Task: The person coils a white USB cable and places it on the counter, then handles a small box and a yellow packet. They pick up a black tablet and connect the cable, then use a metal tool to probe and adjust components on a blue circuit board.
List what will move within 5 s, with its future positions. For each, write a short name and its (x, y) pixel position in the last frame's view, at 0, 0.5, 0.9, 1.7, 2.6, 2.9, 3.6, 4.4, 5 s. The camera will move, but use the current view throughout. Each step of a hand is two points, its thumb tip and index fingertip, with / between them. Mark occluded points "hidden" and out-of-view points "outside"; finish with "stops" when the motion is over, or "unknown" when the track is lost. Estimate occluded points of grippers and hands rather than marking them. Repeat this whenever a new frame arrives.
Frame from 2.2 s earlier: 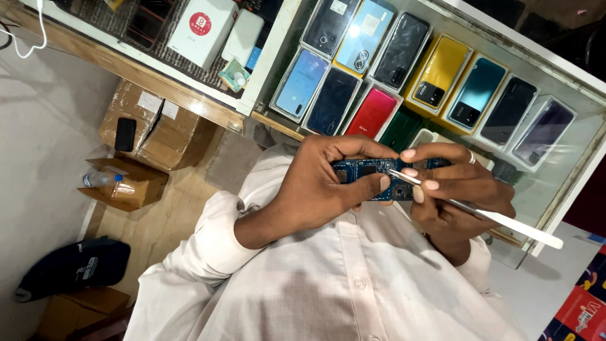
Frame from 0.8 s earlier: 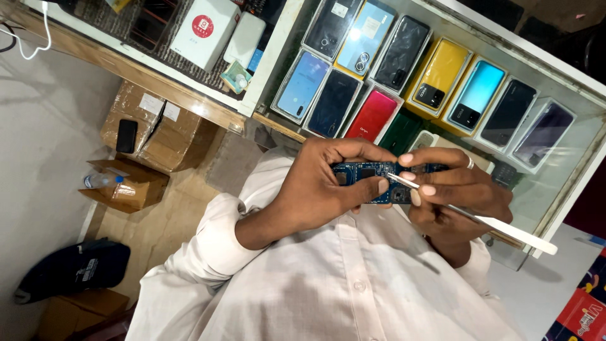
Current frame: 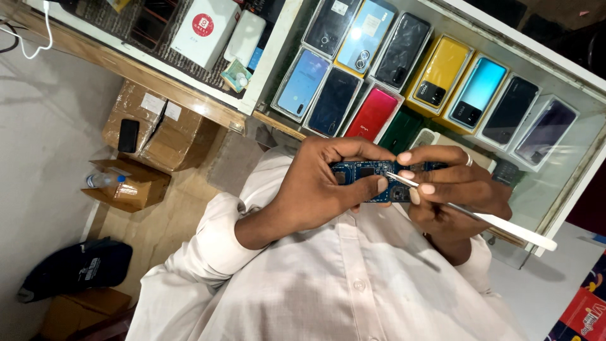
metal tweezers: (472, 210) (473, 209) (476, 206) (475, 208) (479, 209) (481, 210) (481, 212) (485, 215) (483, 218)

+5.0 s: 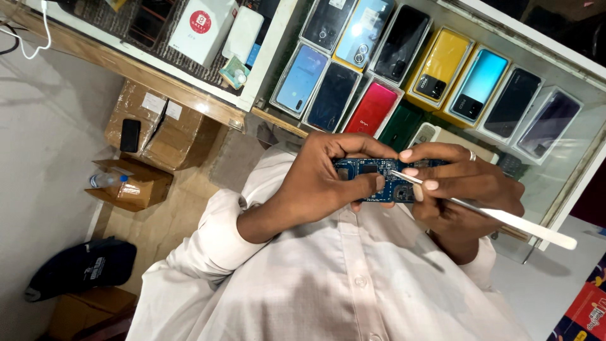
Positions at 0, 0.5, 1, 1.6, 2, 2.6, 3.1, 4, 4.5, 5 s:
blue circuit board: (391, 180) (395, 183) (393, 181) (394, 188) (398, 192) (405, 196) (407, 199) (404, 181) (392, 164) (372, 149)
metal tweezers: (483, 209) (488, 211) (482, 212) (483, 218) (487, 224) (492, 229) (496, 234) (463, 243) (572, 233) (414, 187)
left hand: (381, 179)/(396, 162) (383, 186)/(400, 166) (382, 181)/(398, 164) (382, 188)/(398, 170) (387, 192)/(400, 174) (396, 196)/(411, 179) (399, 198)/(414, 182) (401, 190)/(411, 163) (383, 174)/(396, 144) (357, 150)/(372, 131)
right hand: (410, 183)/(431, 178) (419, 180)/(436, 178) (412, 180)/(429, 180) (414, 186)/(434, 186) (420, 197)/(437, 192) (424, 191)/(442, 196) (425, 196)/(445, 200) (426, 202)/(454, 211) (531, 201)/(558, 205) (386, 188)/(391, 184)

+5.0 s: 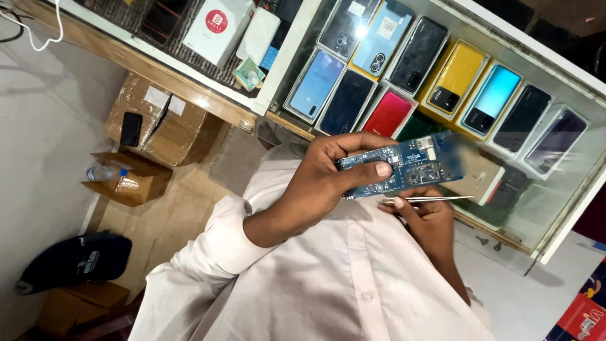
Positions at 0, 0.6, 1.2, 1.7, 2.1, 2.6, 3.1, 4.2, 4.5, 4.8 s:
blue circuit board: (400, 167) (434, 175) (444, 189) (459, 207) (458, 207) (452, 201) (450, 197) (445, 197) (441, 197) (434, 195)
metal tweezers: (427, 199) (510, 262) (508, 249) (510, 283) (506, 280) (501, 266) (495, 259) (494, 258) (493, 259) (485, 255)
left hand: (386, 168)/(399, 148) (426, 192)/(428, 155) (437, 202)/(450, 171) (452, 223)/(467, 194) (450, 223)/(467, 195) (445, 215)/(460, 185) (443, 213)/(458, 184) (437, 212)/(454, 186) (431, 211)/(448, 184) (426, 209)/(441, 179)
right hand: (399, 199)/(404, 195) (483, 223)/(507, 228) (464, 205)/(479, 206) (460, 220)/(484, 233) (456, 215)/(477, 229) (453, 206)/(471, 220) (451, 201)/(469, 217) (446, 204)/(464, 216) (441, 203)/(461, 213) (435, 200)/(453, 212)

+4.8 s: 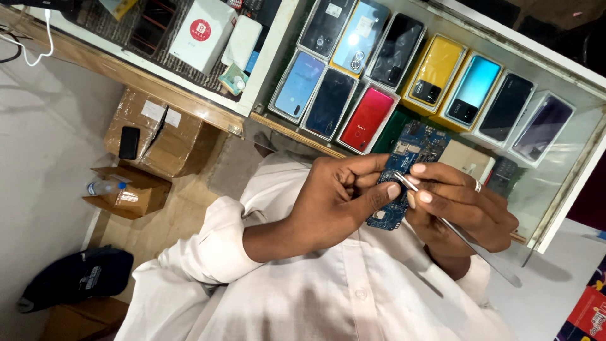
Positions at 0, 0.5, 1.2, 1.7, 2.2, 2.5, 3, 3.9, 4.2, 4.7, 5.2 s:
blue circuit board: (404, 175) (396, 173) (388, 173) (394, 174) (402, 178) (400, 178) (395, 178) (382, 184) (388, 186) (380, 172) (380, 150)
metal tweezers: (457, 231) (446, 229) (441, 228) (445, 231) (453, 232) (450, 229) (444, 222) (462, 215) (462, 224) (441, 215) (438, 206)
left hand: (397, 189)/(411, 159) (387, 186)/(404, 161) (382, 184)/(398, 160) (387, 183)/(402, 160) (395, 186)/(408, 163) (393, 187)/(407, 166) (390, 183)/(404, 163) (378, 176)/(390, 174) (380, 179)/(391, 175) (374, 169)/(385, 168) (330, 117)/(337, 109)
right hand: (407, 181)/(423, 190) (398, 180)/(413, 190) (394, 175)/(403, 187) (398, 179)/(407, 187) (406, 182)/(415, 189) (404, 184)/(418, 192) (401, 184)/(413, 187) (421, 192)/(436, 181) (422, 196)/(436, 187) (403, 186)/(410, 178) (405, 168)/(417, 162)

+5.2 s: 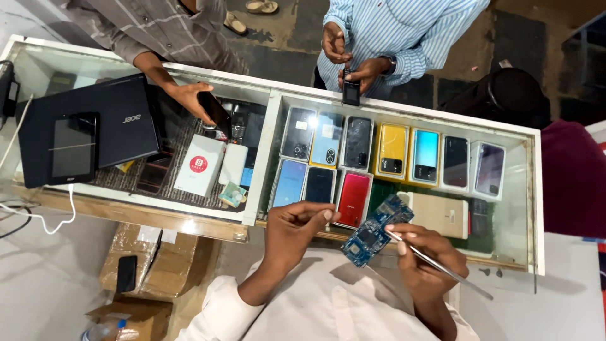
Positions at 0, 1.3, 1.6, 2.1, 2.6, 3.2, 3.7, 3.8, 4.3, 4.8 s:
blue circuit board: (377, 230) (371, 239) (400, 246) (434, 245) (417, 238) (383, 221) (344, 223) (346, 225) (335, 219) (339, 224)
metal tweezers: (439, 266) (434, 277) (467, 276) (502, 271) (483, 263) (450, 254) (398, 265) (394, 270) (384, 248) (387, 255)
left hand: (329, 214)/(333, 206) (420, 336)/(413, 307) outside/(458, 323) (471, 317)/(493, 319) outside (356, 219)/(362, 197) (340, 224)/(348, 217) (340, 227)/(349, 218) (331, 224)/(341, 215) (334, 231)/(344, 219)
right hand: (402, 240)/(409, 233) (391, 254)/(393, 241) (424, 254)/(426, 247) (458, 249)/(460, 243) (442, 245)/(447, 239) (411, 225)/(412, 222) (360, 237)/(362, 235) (357, 239)/(360, 238) (350, 224)/(352, 222) (351, 228)/(355, 227)

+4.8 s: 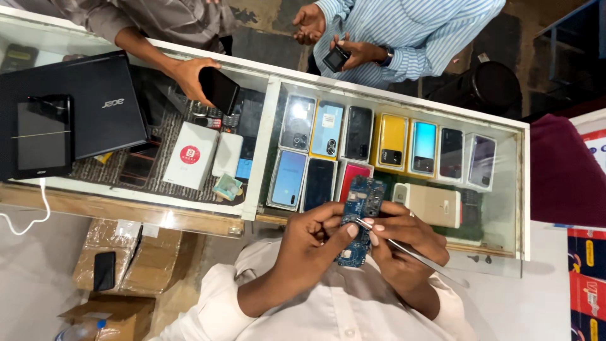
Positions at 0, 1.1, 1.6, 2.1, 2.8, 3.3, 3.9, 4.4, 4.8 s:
blue circuit board: (359, 222) (364, 227) (354, 242) (355, 238) (402, 229) (385, 211) (378, 214) (380, 215) (382, 217)
metal tweezers: (411, 253) (418, 260) (410, 269) (410, 263) (470, 279) (437, 264) (425, 271) stops
left hand: (355, 229)/(363, 216) (356, 236)/(362, 228) (348, 249)/(354, 239) (349, 245)/(355, 233) (393, 239)/(406, 223) (373, 221)/(388, 207) (369, 225)/(380, 209) (373, 229)/(385, 212) (374, 231)/(385, 213)
right hand: (371, 225)/(378, 225) (379, 234)/(386, 233) (371, 254)/(376, 247) (370, 248)/(376, 245) (420, 240)/(434, 239) (394, 215)/(400, 218) (390, 223)/(392, 224) stops

